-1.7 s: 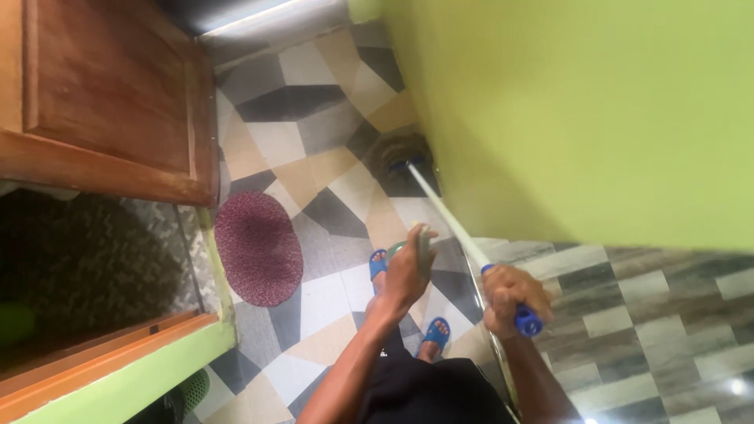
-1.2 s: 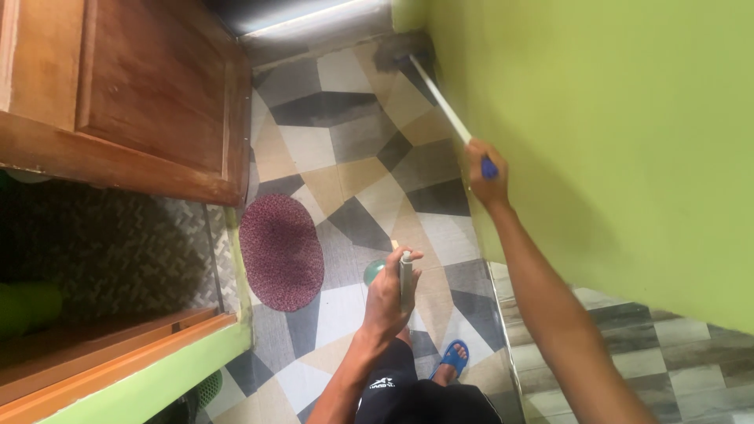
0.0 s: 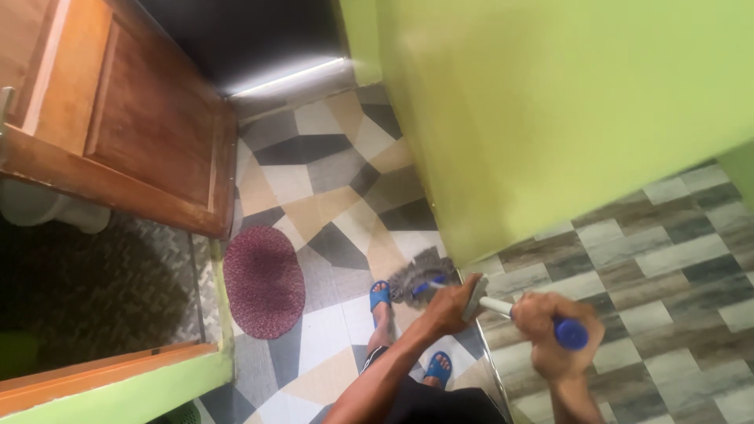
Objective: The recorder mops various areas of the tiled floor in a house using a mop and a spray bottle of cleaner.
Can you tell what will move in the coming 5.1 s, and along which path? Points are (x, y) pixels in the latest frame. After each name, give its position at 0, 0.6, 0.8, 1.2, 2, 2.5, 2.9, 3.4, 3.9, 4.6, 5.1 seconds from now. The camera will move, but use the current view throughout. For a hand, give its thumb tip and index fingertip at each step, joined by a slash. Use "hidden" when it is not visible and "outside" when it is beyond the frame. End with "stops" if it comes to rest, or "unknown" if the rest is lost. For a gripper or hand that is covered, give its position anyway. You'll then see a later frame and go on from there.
mop with white pole and blue grip: (489, 303) (378, 159) (363, 122) (359, 93) (473, 278) (435, 250) (378, 135) (368, 101) (433, 227) (419, 246) (336, 130)
green spray bottle with grey nozzle: (471, 299) (370, 221) (346, 215) (331, 211) (459, 276) (418, 255) (336, 207) (331, 227) (417, 255) (410, 248) (317, 208)
left hand: (483, 309)/(480, 276) (382, 221)/(373, 198) (357, 215)/(353, 191) (337, 217)/(337, 188) (467, 285)/(464, 254) (428, 265)/(427, 231) (352, 207)/(345, 187) (347, 224)/(338, 202) (428, 258)/(418, 232) (416, 256)/(415, 228) (332, 208)/(318, 186)
right hand: (530, 300)/(534, 326) (408, 193)/(410, 207) (393, 151)/(393, 167) (387, 128)/(389, 135) (506, 282)/(499, 292) (454, 270)/(458, 285) (407, 173)/(409, 189) (390, 138)/(397, 148) (464, 258)/(468, 270) (435, 262)/(435, 276) (357, 162)/(354, 168)

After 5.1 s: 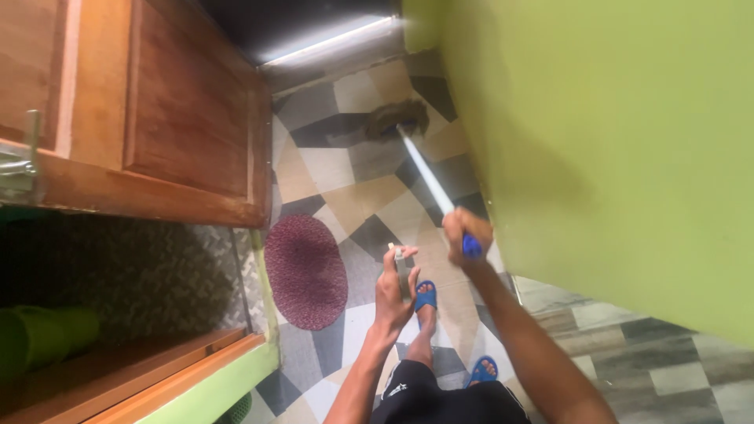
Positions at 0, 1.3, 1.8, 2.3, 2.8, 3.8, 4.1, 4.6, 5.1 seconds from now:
mop with white pole and blue grip: (426, 174) outside (433, 352) (356, 162) (366, 255) (332, 390) (286, 265) (290, 169) (339, 391)
green spray bottle with grey nozzle: (402, 273) (517, 398) (422, 328) (294, 291) (338, 318) (344, 355) (278, 300) (241, 307) (348, 357)
left hand: (417, 272)/(402, 246) (533, 408)/(519, 372) (427, 330)/(425, 305) (314, 297)/(302, 277) (349, 315)/(341, 295) (352, 356)/(355, 336) (294, 302)/(288, 283) (257, 308)/(253, 289) (355, 362)/(356, 337)
right hand: (453, 220)/(447, 224) outside outside (377, 199)/(375, 199) (393, 316)/(396, 325) outside (297, 327)/(297, 335) (302, 213)/(305, 214) outside

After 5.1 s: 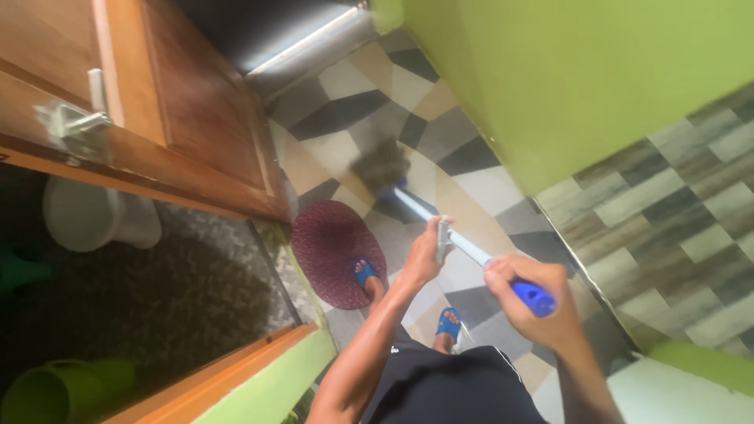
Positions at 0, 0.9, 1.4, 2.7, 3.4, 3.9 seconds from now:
mop with white pole and blue grip: (457, 239) (370, 210) (331, 186) (275, 160) (394, 207) (380, 216)
green spray bottle with grey nozzle: (441, 240) (365, 232) (346, 252) (281, 180) (392, 212) (379, 216)
left hand: (448, 243)/(444, 218) (373, 230)/(370, 208) (363, 243)/(343, 225) (296, 169)/(283, 151) (394, 212)/(388, 187) (387, 222)/(384, 198)
right hand: (490, 274)/(497, 287) (390, 260)/(398, 270) (374, 239)/(376, 240) (272, 162)/(275, 172) (413, 211)/(417, 231) (386, 229)/(391, 242)

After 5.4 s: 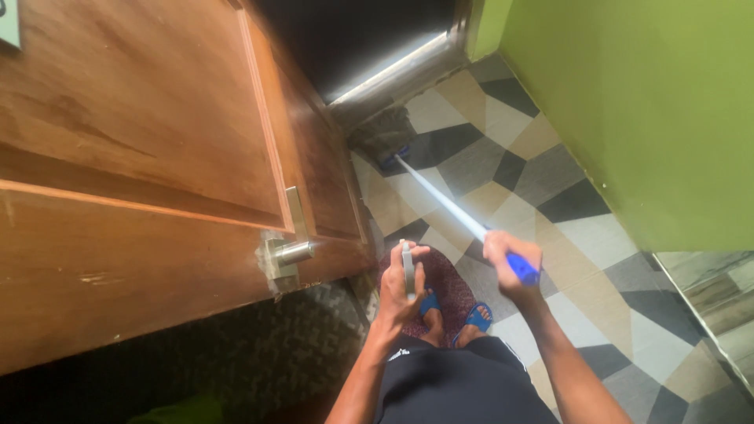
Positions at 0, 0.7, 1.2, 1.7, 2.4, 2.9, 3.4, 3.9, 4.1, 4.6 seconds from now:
mop with white pole and blue grip: (445, 201) (422, 257) (405, 244) (410, 249) (419, 224) (431, 195) (557, 284) (508, 222) (494, 130) (551, 184)
green spray bottle with grey nozzle: (408, 271) (419, 255) (403, 247) (409, 248) (421, 230) (429, 239) (528, 275) (491, 209) (497, 170) (517, 194)
left hand: (419, 264)/(413, 241) (424, 258)/(418, 230) (411, 237)/(410, 225) (417, 237)/(410, 232) (431, 228)/(420, 205) (443, 231)/(430, 211) (534, 284)/(541, 256) (496, 211)/(506, 190) (495, 178)/(506, 150) (525, 194)/(533, 183)
right hand: (492, 243)/(484, 248) (436, 294)/(447, 307) (413, 286)/(415, 280) (422, 260)/(428, 280) (439, 248)/(438, 261) (487, 229)/(482, 239) (638, 296)/(626, 326) (535, 269)/(535, 276) (519, 178)/(513, 182) (616, 177)/(602, 195)

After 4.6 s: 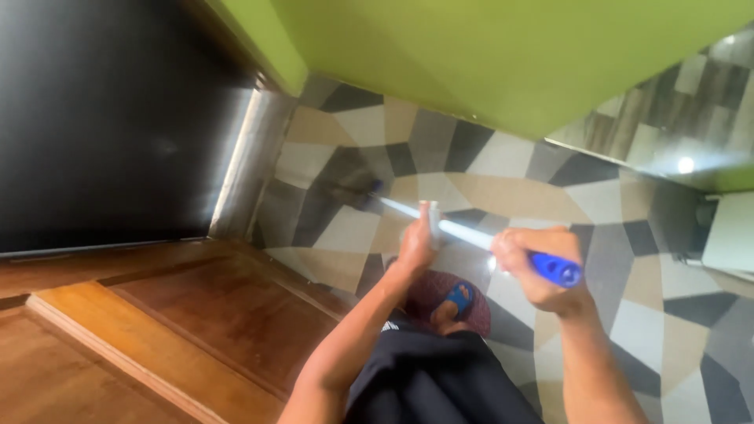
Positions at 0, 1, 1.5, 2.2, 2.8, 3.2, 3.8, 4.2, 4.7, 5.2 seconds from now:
mop with white pole and blue grip: (454, 230) (377, 164) (497, 249) (561, 293) (649, 342) outside (723, 274) outside outside outside
green spray bottle with grey nozzle: (431, 227) (363, 228) (467, 233) (524, 260) (583, 302) (645, 383) (659, 253) (725, 340) outside outside
left hand: (437, 224)/(435, 208) (372, 221)/(366, 203) (469, 239)/(476, 211) (533, 258)/(532, 273) (593, 303)/(591, 296) (638, 388)/(667, 378) (656, 258)/(689, 240) (727, 352)/outside outside outside
right hand: (506, 246)/(508, 267) (397, 206)/(402, 217) (561, 294)/(548, 303) (616, 355)/(601, 363) outside outside outside outside outside outside

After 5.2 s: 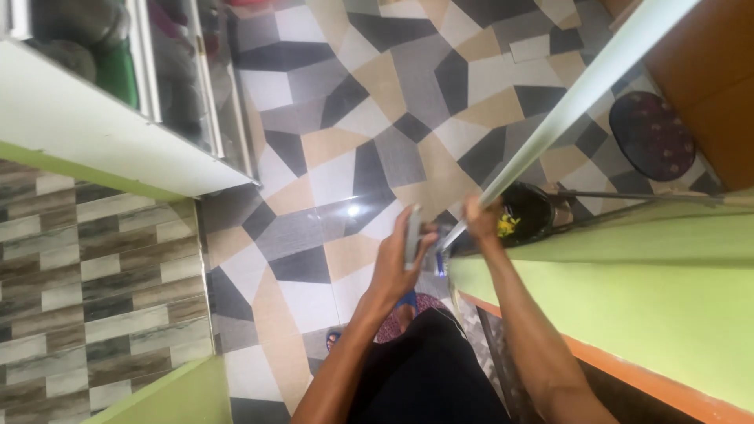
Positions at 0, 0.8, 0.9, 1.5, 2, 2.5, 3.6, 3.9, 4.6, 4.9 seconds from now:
mop with white pole and blue grip: (518, 163) (512, 164) (496, 154) (271, 192) outside outside outside outside outside outside
green spray bottle with grey nozzle: (411, 239) (389, 241) (382, 246) (240, 323) (61, 354) (28, 303) outside outside outside outside
left hand: (435, 236)/(418, 205) (406, 233)/(389, 214) (399, 237)/(380, 219) (229, 302)/(211, 301) (32, 336)/(17, 341) outside outside outside outside outside
right hand: (489, 188)/(494, 196) (472, 171)/(482, 189) (452, 162)/(463, 182) (247, 210)/(267, 218) outside outside outside outside outside outside

